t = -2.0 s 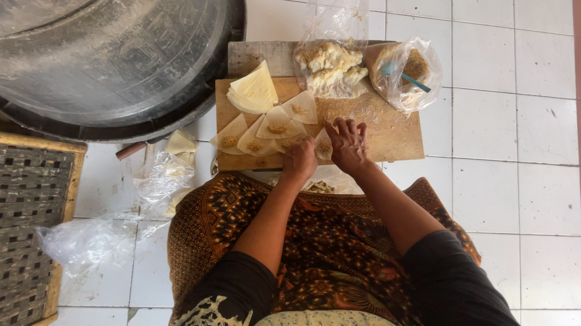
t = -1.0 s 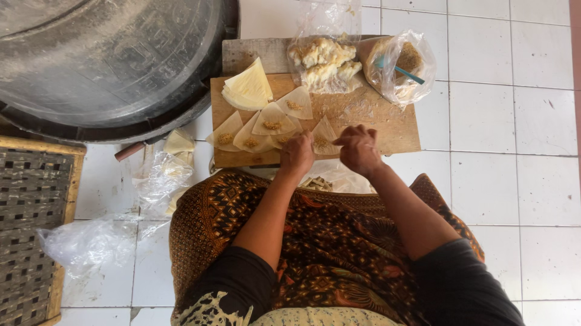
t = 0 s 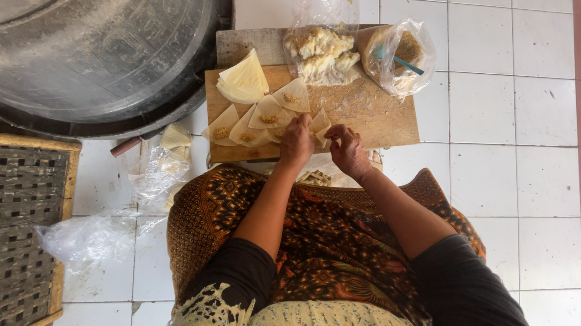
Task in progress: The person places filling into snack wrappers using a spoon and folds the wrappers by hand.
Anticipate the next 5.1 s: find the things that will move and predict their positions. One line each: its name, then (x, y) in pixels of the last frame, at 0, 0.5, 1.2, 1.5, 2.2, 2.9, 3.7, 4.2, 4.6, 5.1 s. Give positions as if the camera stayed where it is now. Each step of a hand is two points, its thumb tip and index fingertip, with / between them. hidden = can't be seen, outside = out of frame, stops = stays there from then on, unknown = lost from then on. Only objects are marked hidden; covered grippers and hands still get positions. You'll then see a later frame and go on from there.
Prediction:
left hand: (307, 132)/(309, 124) (306, 134)/(308, 127) (309, 139)/(313, 135) (311, 137)/(311, 135) (305, 136)/(309, 136) (308, 132)/(312, 130) (308, 132)/(313, 109) (267, 117)/(265, 113) (268, 137)/(263, 134) (266, 137)/(260, 137)
right hand: (336, 139)/(331, 133) (335, 144)/(329, 135) (328, 137)/(326, 138) (330, 134)/(332, 134) (323, 134)/(325, 135) (328, 132)/(326, 131) (325, 137)/(326, 113) (330, 122)/(334, 128) (340, 95)/(331, 84) (338, 97)/(319, 91)

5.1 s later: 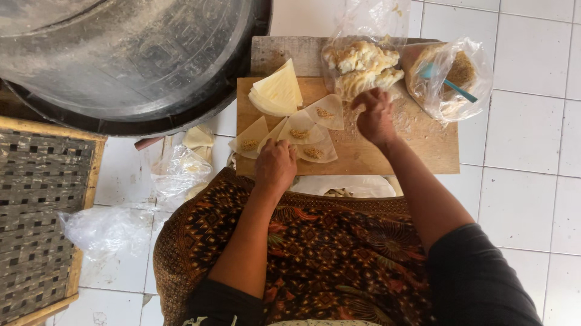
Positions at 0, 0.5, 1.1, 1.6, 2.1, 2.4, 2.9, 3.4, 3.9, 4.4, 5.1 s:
triangular wrapper with filling: (326, 112) (327, 113) (338, 121) (358, 141) stops
left hand: (293, 151)/(287, 149) (290, 149)/(285, 142) (303, 150)/(297, 146) (337, 153)/(341, 141) (336, 158)/(340, 147) (333, 159)/(338, 147) (335, 157)/(338, 148) (335, 145)/(333, 140) (333, 146)/(329, 140) (353, 143)/(351, 142) (343, 148)/(351, 145)
right hand: (371, 114)/(353, 106) (338, 128)/(340, 110) (354, 129)/(353, 120) (377, 146)/(372, 138) (380, 138)/(365, 120) (378, 138)/(363, 128) (386, 139)/(362, 124) (367, 160)/(374, 153) (366, 160)/(371, 152) (367, 152)/(373, 146) (360, 156)/(360, 155)

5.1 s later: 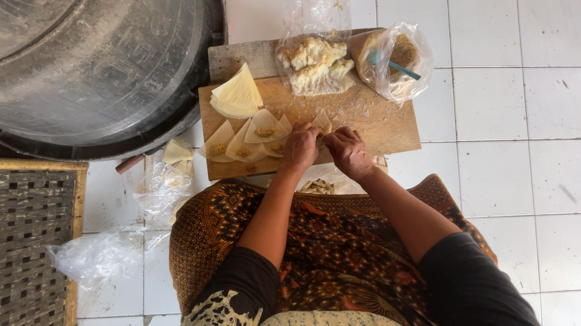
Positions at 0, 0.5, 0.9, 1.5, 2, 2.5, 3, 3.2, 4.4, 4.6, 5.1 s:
triangular wrapper with filling: (321, 129) (322, 129) (322, 127) (322, 127) (321, 126) (326, 127) (322, 111) (325, 114) hidden hidden hidden
left hand: (312, 139)/(319, 135) (313, 135)/(318, 129) (311, 133)/(314, 132) (310, 138)/(315, 130) (307, 134)/(316, 117) (317, 137)/(319, 115) (306, 128)/(312, 103) (285, 123)/(286, 111) (257, 141)/(256, 145) (272, 151)/(270, 151) (278, 152)/(275, 152)
right hand: (327, 143)/(326, 141) (330, 136)/(331, 135) (326, 141)/(325, 138) (328, 136)/(326, 136) (330, 140)/(326, 128) (329, 143)/(330, 123) (327, 125)/(330, 108) (326, 118)/(330, 111) (323, 121)/(306, 120) (314, 139)/(306, 133) (312, 141)/(314, 134)

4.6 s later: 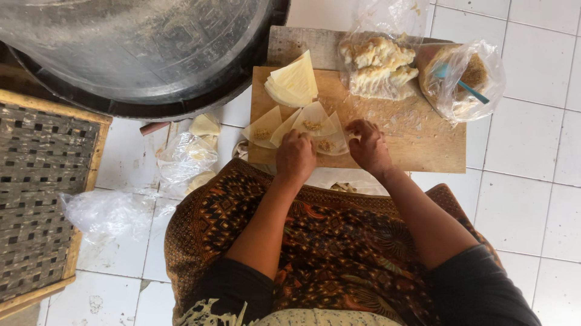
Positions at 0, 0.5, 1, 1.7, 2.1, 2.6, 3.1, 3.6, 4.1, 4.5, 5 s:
triangular wrapper with filling: (330, 140) (332, 138) (344, 146) (338, 148) (340, 149) (347, 148) (344, 146) (345, 144) stops
left hand: (309, 143)/(307, 143) (315, 146)/(312, 145) (320, 149)/(316, 148) (318, 152)/(318, 147) (319, 151)/(317, 142) (329, 146)/(326, 145) (330, 146)/(333, 140) (329, 149)/(335, 147) (333, 150)/(333, 147) (329, 146)/(331, 145) (327, 144)/(332, 140)
right hand: (355, 140)/(349, 132) (349, 141)/(353, 134) (365, 149)/(366, 144) (359, 143)/(346, 121) (365, 142)/(340, 123) (355, 157)/(362, 151) (352, 159)/(349, 152) (353, 163)/(344, 152) (350, 151)/(353, 149) (350, 155)/(346, 152) (343, 147)/(348, 147)

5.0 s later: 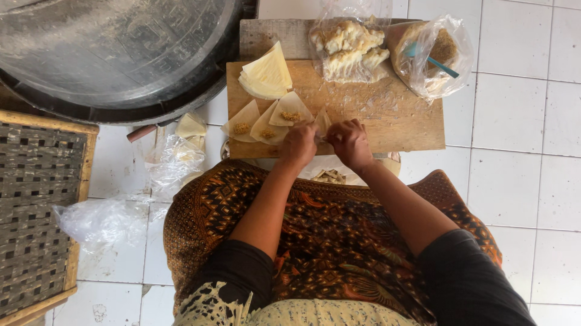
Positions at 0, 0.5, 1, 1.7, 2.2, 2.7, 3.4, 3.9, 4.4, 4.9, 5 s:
triangular wrapper with filling: (290, 112) (290, 112) (290, 112) (290, 112) (290, 112) (290, 115) (299, 113) (326, 131) stops
left hand: (308, 135)/(313, 131) (310, 132)/(314, 129) (314, 148)/(313, 122) (309, 125)/(312, 108) (269, 115)/(269, 110) (276, 117)/(267, 114) (280, 113)/(279, 111) (306, 138)/(302, 134) (317, 126)/(315, 123) (309, 136)/(308, 135) (315, 134)/(314, 132)
right hand: (324, 136)/(329, 136) (330, 131)/(329, 132) (325, 148)/(328, 123) (321, 133)/(324, 111) (340, 143)/(341, 142) (312, 125)/(318, 119) (318, 119)/(322, 118) (340, 140)/(342, 139) (338, 135)/(340, 127) (335, 135)/(334, 134) (337, 134)/(333, 134)

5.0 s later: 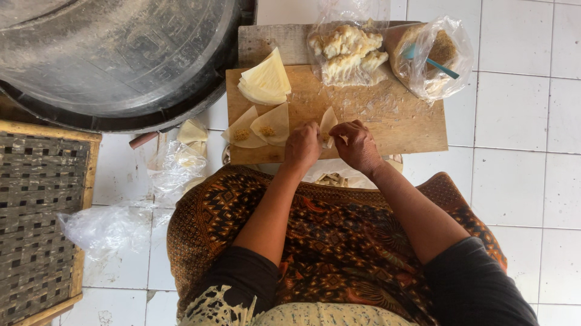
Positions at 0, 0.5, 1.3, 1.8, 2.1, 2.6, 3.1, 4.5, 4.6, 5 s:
left hand: (316, 135)/(315, 133) (319, 134)/(319, 126) (317, 140)/(323, 139) (321, 136)/(322, 133) (317, 135)/(329, 130) (319, 137)/(323, 134) (316, 137)/(320, 136) (327, 155)/(328, 141) (327, 157)/(328, 143) (325, 160)/(325, 151)
right hand: (337, 135)/(333, 135) (334, 136)/(335, 129) (335, 141)/(333, 136) (332, 141)/(333, 140) (333, 141)/(334, 141) (338, 135)/(339, 134) (332, 140)/(333, 137) (359, 98)/(341, 90) (360, 98)/(349, 101) (337, 136)/(329, 115)

